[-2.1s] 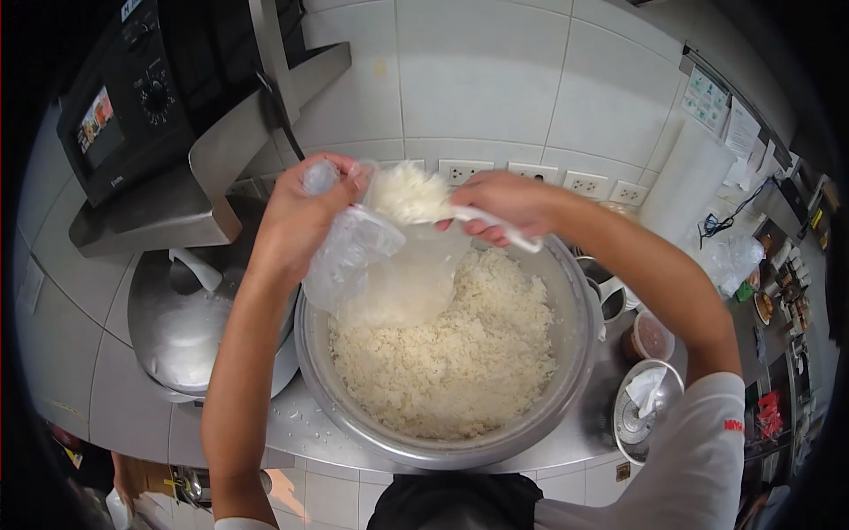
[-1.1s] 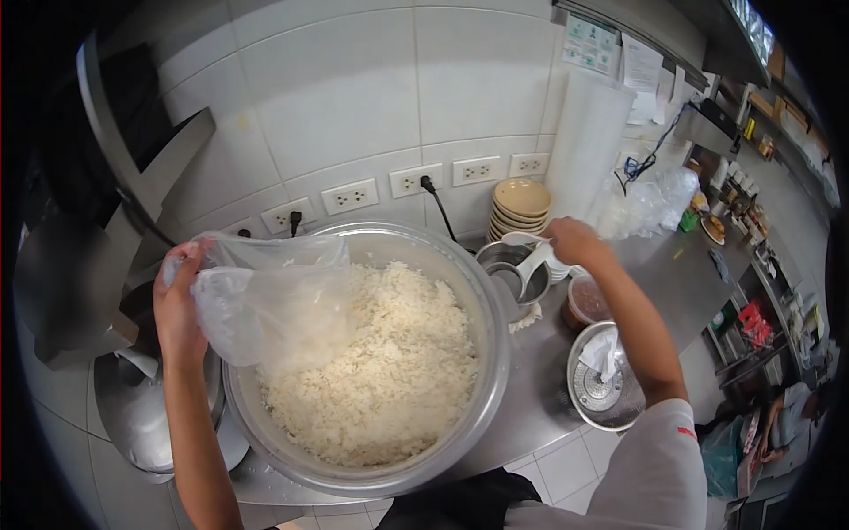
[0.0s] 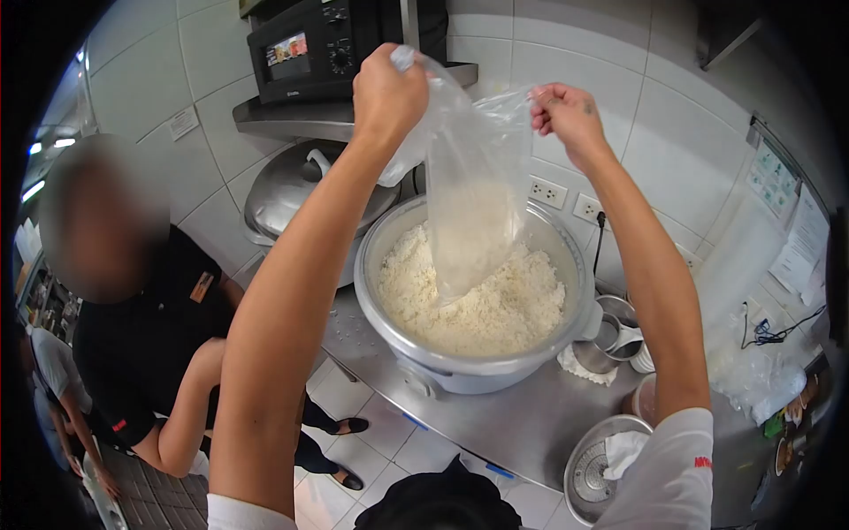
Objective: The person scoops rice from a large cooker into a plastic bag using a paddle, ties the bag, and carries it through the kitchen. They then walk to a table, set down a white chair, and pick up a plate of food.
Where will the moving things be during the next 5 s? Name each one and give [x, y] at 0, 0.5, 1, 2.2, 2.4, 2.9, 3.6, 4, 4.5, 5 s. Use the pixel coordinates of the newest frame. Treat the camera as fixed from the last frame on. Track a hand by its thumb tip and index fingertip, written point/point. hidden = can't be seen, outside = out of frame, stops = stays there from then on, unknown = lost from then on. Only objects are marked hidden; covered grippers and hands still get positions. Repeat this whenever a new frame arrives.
clear plastic bag of rice: [475, 212] [500, 387] outside outside outside [173, 522] [126, 413] [96, 429] [86, 405] [106, 330]
empty clear plastic bag: [406, 146] [330, 317] outside hidden hidden [144, 529] [118, 485] [115, 480] [96, 440] [108, 343]
left hand: [415, 55]/[415, 61] [713, 135]/[508, 141] outside unknown
right hand: [545, 84]/[539, 93] [659, 51]/[637, 71] outside outside outside [160, 497]/[161, 496] [119, 388]/[121, 393] [88, 411]/[89, 412] [85, 405]/[87, 407] [101, 334]/[102, 335]

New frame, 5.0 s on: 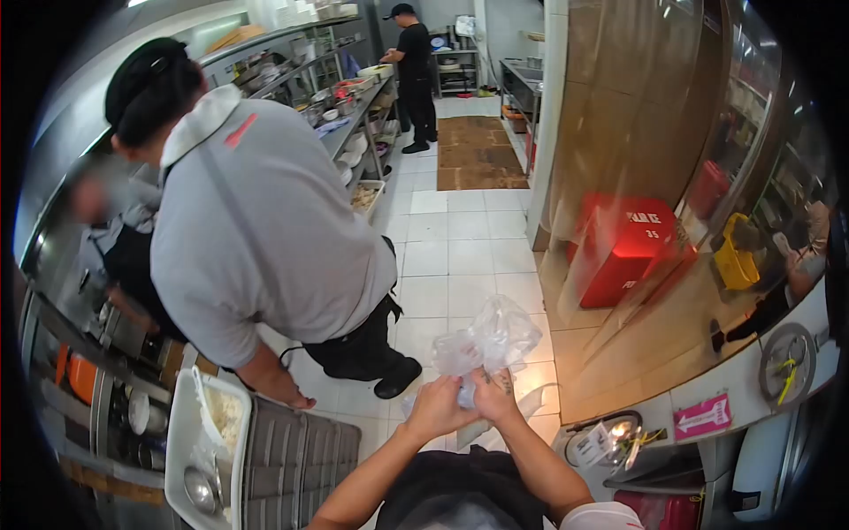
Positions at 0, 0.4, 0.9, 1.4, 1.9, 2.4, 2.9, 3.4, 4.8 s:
clear plastic bag of rice: [494, 364] [549, 270] [628, 231] [705, 230] [758, 243] [775, 255] [794, 254] [809, 253] [800, 223]
empty clear plastic bag: [454, 360] [503, 281] [617, 201] [669, 163] [693, 150] [748, 185] [777, 160] [797, 138] hidden
left hand: [480, 400]/[465, 380] [542, 294]/[541, 287] [635, 198]/[639, 195] [675, 154]/[670, 140] [689, 141]/[684, 134] [747, 180]/[747, 175] [776, 159]/[776, 157] [796, 135]/[795, 128] [799, 229]/[798, 227]
right hand: [469, 361]/[462, 352] [536, 281]/[535, 277] [641, 213]/[636, 222] [722, 230]/[718, 230] [776, 246]/[773, 246] [791, 260]/[788, 261] [805, 259]/[803, 260] [810, 254]/[809, 255] [803, 213]/[801, 209]

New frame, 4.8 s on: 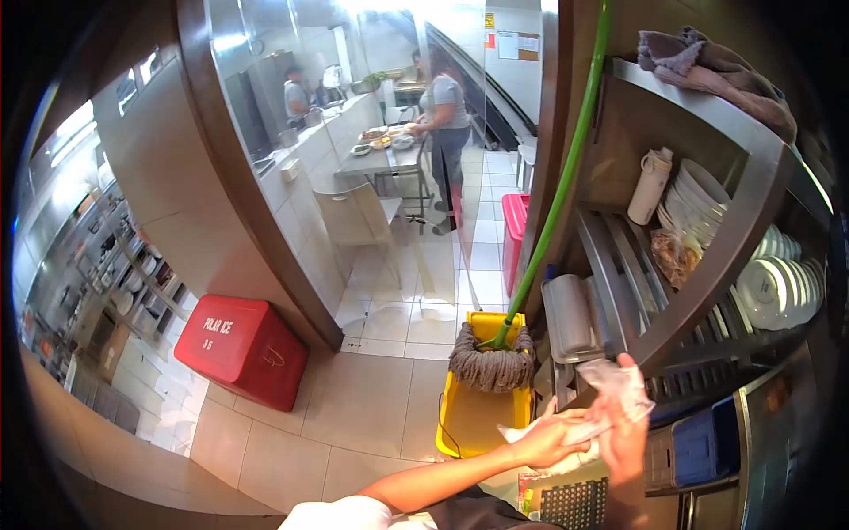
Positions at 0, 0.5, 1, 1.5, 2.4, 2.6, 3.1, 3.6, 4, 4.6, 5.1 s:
clear plastic bag of rice: [584, 427] [571, 455] [616, 460] [691, 505] [591, 472] [637, 441] [737, 363] [725, 331] [728, 328] [727, 340] [718, 330]
left hand: [582, 437]/[589, 427] [592, 453]/[602, 436] [625, 452]/[621, 449] [747, 485]/[734, 485] [605, 453]/[600, 458] [627, 466]/[636, 451] [754, 363]/[752, 337] [744, 333]/[742, 306] [742, 341]/[742, 318] [747, 333]/[749, 321] [737, 304]/[731, 295]
right hand: [614, 392]/[627, 356] [608, 454]/[613, 440] [667, 492]/[669, 489] [757, 471]/[759, 453] [618, 455]/[620, 456] [642, 446]/[639, 450] [760, 338]/[762, 337] [740, 302]/[740, 299] [735, 311]/[734, 288] [736, 310]/[740, 295] [736, 299]/[739, 289]

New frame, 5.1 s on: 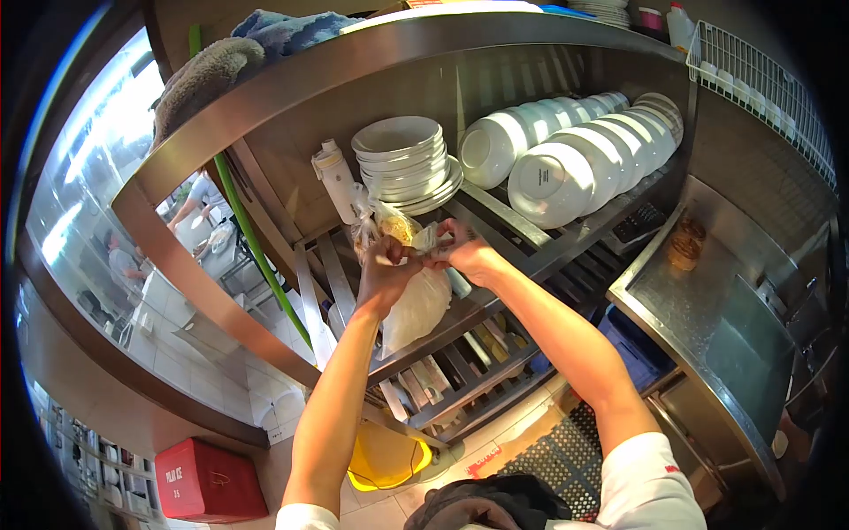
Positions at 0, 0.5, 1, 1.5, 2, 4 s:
clear plastic bag of rice: [417, 302] [420, 310] [421, 307] [418, 303] [411, 302] [463, 264]
left hand: [428, 256]/[408, 254] [444, 260]/[421, 252] [428, 255]/[411, 261] [427, 249]/[419, 251] [412, 220]/[415, 218] [365, 444]/[353, 425]
right hand: [429, 249]/[436, 231] [433, 253]/[438, 234] [434, 257]/[440, 243] [434, 260]/[433, 251] [416, 254]/[412, 244] outside

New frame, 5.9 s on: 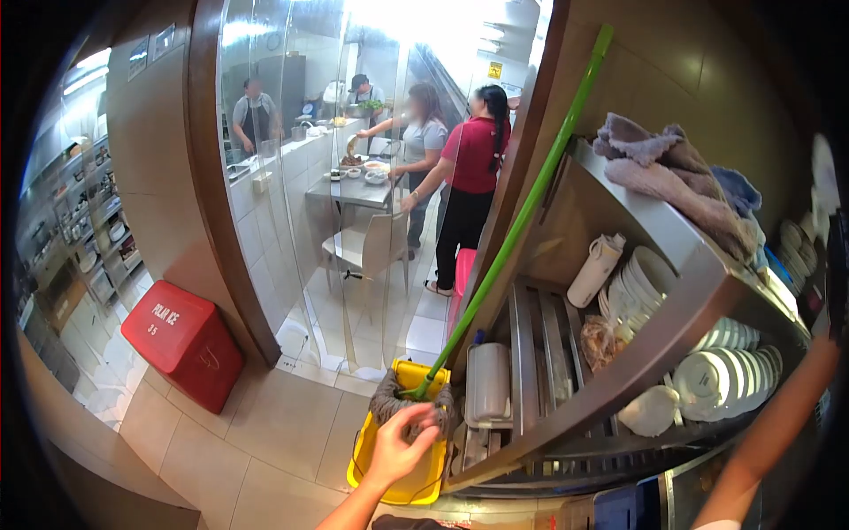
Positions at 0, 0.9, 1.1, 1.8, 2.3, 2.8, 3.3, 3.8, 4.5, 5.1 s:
empty clear plastic bag: hidden outside outside [318, 509] [291, 468] [179, 421] [107, 374] [77, 333] [88, 265] [118, 219]

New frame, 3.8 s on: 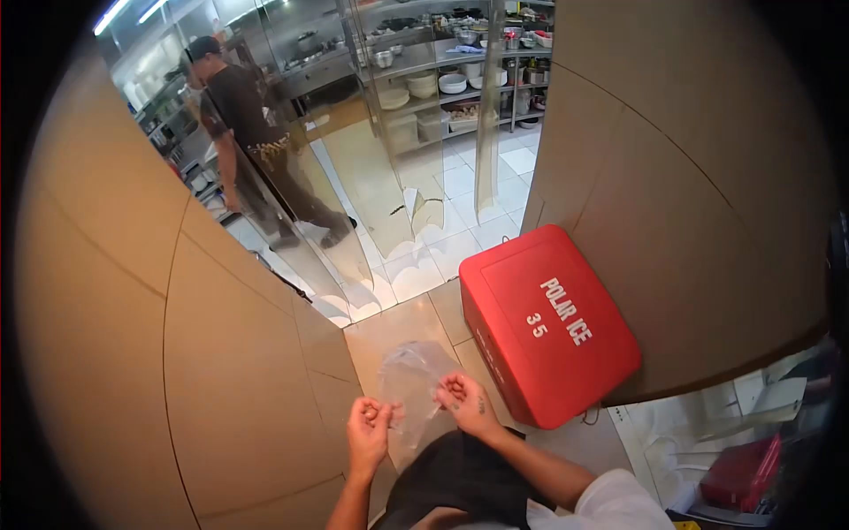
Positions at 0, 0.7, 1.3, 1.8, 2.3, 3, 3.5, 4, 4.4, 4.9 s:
empty clear plastic bag: [415, 384] [441, 140] [497, 77] [537, 74] [574, 69] [617, 70] [643, 77] [660, 87] [662, 95] [630, 90]
left hand: [393, 410]/[386, 412] [421, 101]/[424, 94] [372, 40]/[367, 35] [469, 35]/[469, 38] [568, 66]/[568, 67] [612, 66]/[612, 68] [639, 72]/[639, 73] [654, 81]/[655, 82] [657, 91]/[658, 92] [623, 86]/[624, 89]
right hand: [445, 393]/[449, 390] [459, 131]/[456, 137] [512, 78]/[508, 81] [553, 77]/[549, 77] [580, 70]/[579, 73] [629, 74]/[629, 78] [677, 79]/[674, 79] [669, 96]/[665, 98] [647, 101]/[644, 102] [594, 87]/[594, 89]

